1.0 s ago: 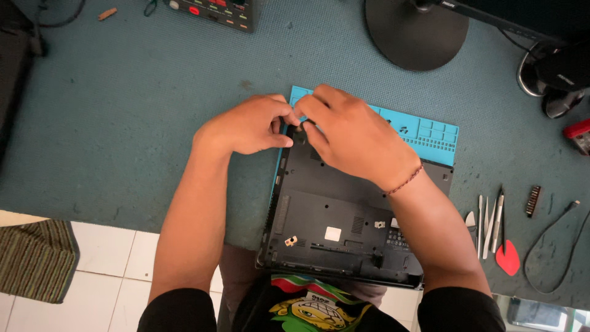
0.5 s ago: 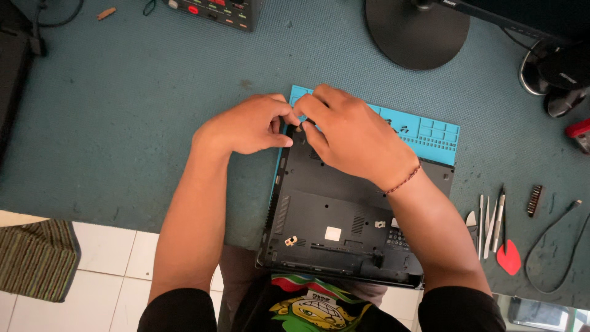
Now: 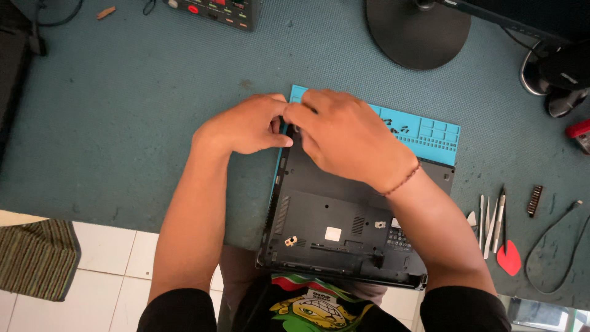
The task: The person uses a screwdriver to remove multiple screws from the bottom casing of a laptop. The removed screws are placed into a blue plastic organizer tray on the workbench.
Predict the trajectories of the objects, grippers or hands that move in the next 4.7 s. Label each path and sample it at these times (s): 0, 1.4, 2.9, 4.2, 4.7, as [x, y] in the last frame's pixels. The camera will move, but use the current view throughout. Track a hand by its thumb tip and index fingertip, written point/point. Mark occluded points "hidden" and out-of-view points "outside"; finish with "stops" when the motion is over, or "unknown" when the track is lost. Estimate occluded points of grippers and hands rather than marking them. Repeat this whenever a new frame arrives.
black screwdriver with yellow collar: hidden [302, 125] [413, 165] [497, 157] [485, 153]
left hand: [289, 143]/[287, 127] [290, 144]/[288, 127] [351, 172]/[356, 153] [398, 120]/[389, 125] [404, 153]/[411, 133]
right hand: [303, 128]/[301, 123] [304, 128]/[307, 121] [429, 157]/[435, 158] [524, 158]/[525, 163] [492, 161]/[505, 176]

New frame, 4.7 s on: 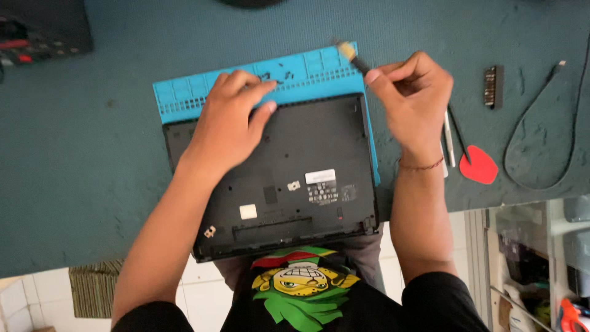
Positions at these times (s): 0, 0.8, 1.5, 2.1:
black screwdriver with yellow collar: [361, 65] [385, 136] [381, 123] [381, 123]
left hand: [273, 105]/[274, 80] [370, 273]/[373, 237] [340, 254]/[330, 215] [311, 242]/[309, 216]
right hand: [371, 72]/[390, 84] [384, 147]/[391, 156] [364, 178]/[374, 170] [378, 185]/[378, 172]

